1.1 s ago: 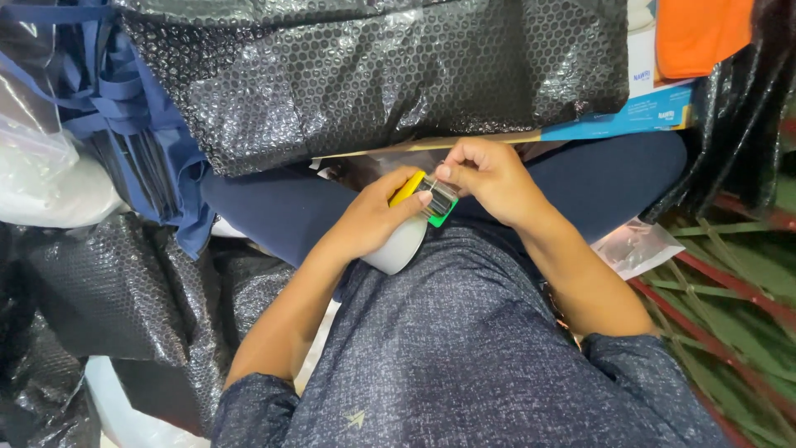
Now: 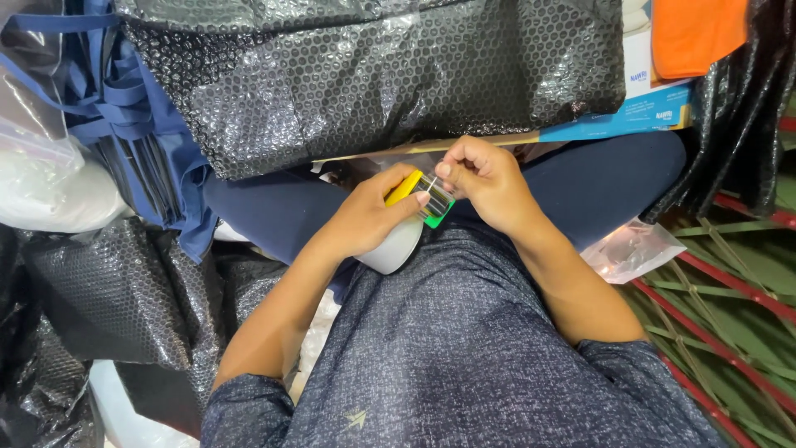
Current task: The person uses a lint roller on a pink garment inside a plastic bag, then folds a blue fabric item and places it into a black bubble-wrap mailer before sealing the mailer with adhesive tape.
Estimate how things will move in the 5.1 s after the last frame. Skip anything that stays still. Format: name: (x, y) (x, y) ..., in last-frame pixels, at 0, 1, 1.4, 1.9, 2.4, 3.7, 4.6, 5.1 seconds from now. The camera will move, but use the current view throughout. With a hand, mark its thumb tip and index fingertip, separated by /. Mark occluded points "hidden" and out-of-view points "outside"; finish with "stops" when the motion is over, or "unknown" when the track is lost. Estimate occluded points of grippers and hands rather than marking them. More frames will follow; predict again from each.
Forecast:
tape dispenser with clear tape roll: (399, 227) (425, 186) (463, 154) (676, 75) (723, 36) (729, 30) stops
small strip of clear tape: hidden hidden hidden hidden hidden (459, 172) (442, 148) (439, 160)
left hand: (425, 197)/(425, 182) (412, 176)/(414, 137) (421, 120)/(431, 101) (417, 92)/(431, 68) (381, 168)/(384, 145) (460, 183)/(464, 179) (401, 140)/(412, 132) (432, 155)/(429, 149)
right hand: (440, 166)/(444, 173) (478, 186)/(475, 193) (451, 216)/(457, 215) (618, 140)/(628, 150) (651, 84)/(665, 86) (493, 183)/(458, 137) (453, 162)/(452, 166) (447, 160)/(455, 143)

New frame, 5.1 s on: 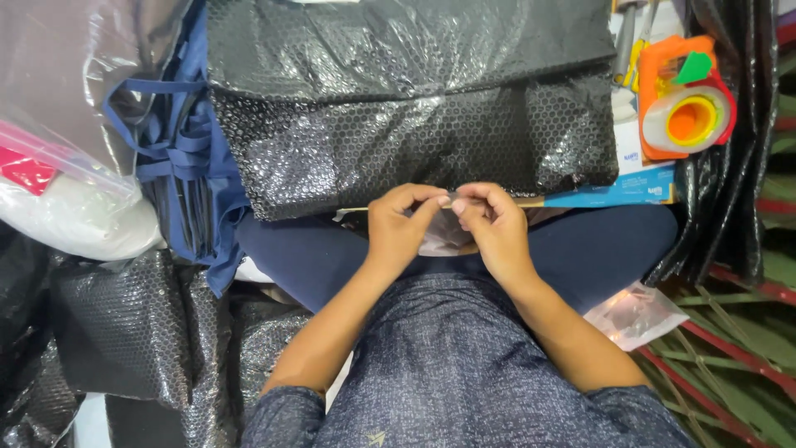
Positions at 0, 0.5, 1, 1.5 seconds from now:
small strip of clear tape: (450, 202) (440, 199) (427, 195) (361, 112)
left hand: (445, 197)/(443, 191) (442, 204)/(430, 186) (412, 187)/(409, 174) (301, 137)/(289, 135)
right hand: (456, 203)/(464, 189) (446, 207)/(448, 200) (440, 200)/(443, 196) (364, 123)/(369, 113)

